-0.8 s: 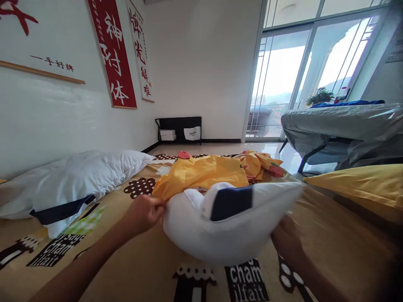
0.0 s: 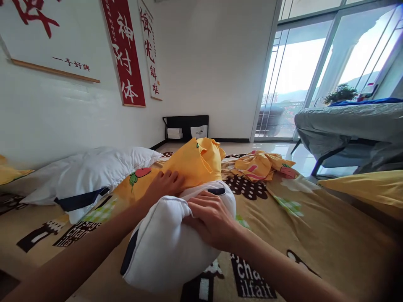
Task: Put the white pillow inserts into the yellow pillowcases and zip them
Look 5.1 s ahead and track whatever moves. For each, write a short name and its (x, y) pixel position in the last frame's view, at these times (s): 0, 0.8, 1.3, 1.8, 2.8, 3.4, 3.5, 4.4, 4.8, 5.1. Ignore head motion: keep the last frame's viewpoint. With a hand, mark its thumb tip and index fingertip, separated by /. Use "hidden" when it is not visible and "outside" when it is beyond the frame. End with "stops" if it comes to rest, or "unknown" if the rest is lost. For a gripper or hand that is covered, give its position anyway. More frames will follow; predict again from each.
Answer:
white pillow insert: (178, 235) (193, 222) (193, 227) (158, 218) (158, 224) (190, 234) (194, 241) (199, 217) (199, 222) (207, 223)
yellow strawberry-print pillowcase: (187, 165) (189, 168) (190, 170) (169, 156) (153, 165) (180, 177) (186, 179) (200, 176) stops
left hand: (178, 185)/(178, 182) (186, 186)/(182, 188) (177, 205)/(180, 197) (149, 191)/(152, 184) (151, 195)/(148, 203) (173, 222)/(168, 218) (176, 224)/(175, 217) (190, 195)/(190, 195) (195, 195)/(195, 192) (184, 205)/(184, 201)

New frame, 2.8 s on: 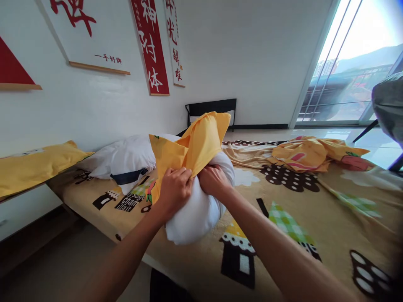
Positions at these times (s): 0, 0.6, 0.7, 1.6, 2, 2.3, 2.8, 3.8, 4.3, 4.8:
white pillow insert: (198, 201) (233, 214) (239, 220) (240, 200) (242, 204) (252, 206) (252, 206) (263, 165) (247, 191) (250, 195)
yellow strawberry-print pillowcase: (192, 147) (221, 159) (228, 161) (240, 160) (246, 160) (243, 160) (242, 163) (238, 122) (246, 153) (244, 156)
left hand: (192, 175)/(189, 182) (216, 201)/(210, 197) (220, 202)/(218, 196) (230, 178)/(229, 178) (237, 178)/(236, 175) (225, 186)/(223, 184) (227, 183)/(229, 182) (250, 129)/(248, 125) (231, 160)/(232, 159) (231, 165)/(232, 162)
right hand: (200, 173)/(197, 175) (267, 197)/(255, 188) (275, 212)/(262, 194) (229, 203)/(236, 193) (248, 215)/(256, 190) (248, 225)/(239, 199) (237, 222)/(236, 200) (274, 150)/(263, 147) (235, 178)/(234, 164) (239, 221)/(241, 194)

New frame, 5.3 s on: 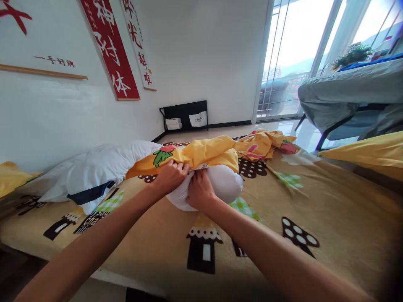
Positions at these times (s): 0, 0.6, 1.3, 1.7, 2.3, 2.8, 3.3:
white pillow insert: (205, 186) (200, 190) (171, 185) (171, 187) (180, 148) (182, 165) (179, 167)
yellow strawberry-print pillowcase: (195, 155) (191, 158) (174, 146) (170, 147) (145, 108) (185, 141) (192, 175)
left hand: (184, 169)/(183, 170) (175, 171)/(176, 171) (138, 196)/(137, 195) (136, 202)/(139, 197) (136, 149)/(134, 144) (147, 174)/(148, 169) (147, 183)/(147, 184)
right hand: (188, 195)/(194, 177) (231, 205)/(233, 181) (173, 201)/(172, 178) (163, 189)/(168, 184) (168, 120)/(168, 114) (163, 179)/(158, 162) (161, 187)/(160, 183)

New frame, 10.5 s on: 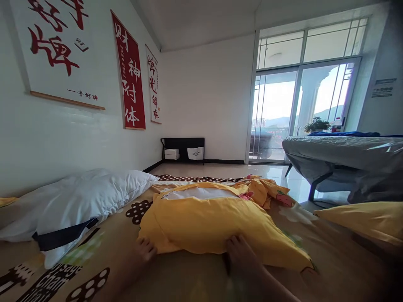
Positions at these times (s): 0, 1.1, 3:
white pillow insert: (200, 195) (199, 204) (210, 214)
yellow strawberry-print pillowcase: (211, 221) (207, 243) (212, 239)
right hand: (235, 245)/(229, 244) (231, 229)/(227, 229) (262, 204)/(259, 208)

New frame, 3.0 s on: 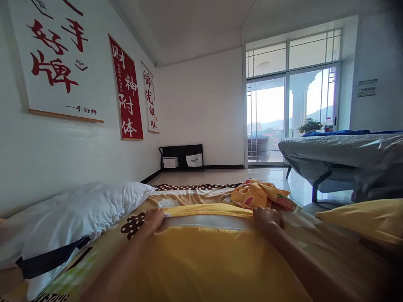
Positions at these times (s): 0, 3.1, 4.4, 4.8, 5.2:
white pillow insert: (208, 223) (191, 255) (187, 200) (191, 203) (193, 228)
yellow strawberry-print pillowcase: (211, 252) (196, 217) (191, 232) (194, 242) (200, 273)
left hand: (159, 211)/(161, 212) (88, 161)/(89, 169) unknown
right hand: (259, 209)/(258, 214) (287, 141)/(287, 149) (260, 247)/(255, 251) unknown

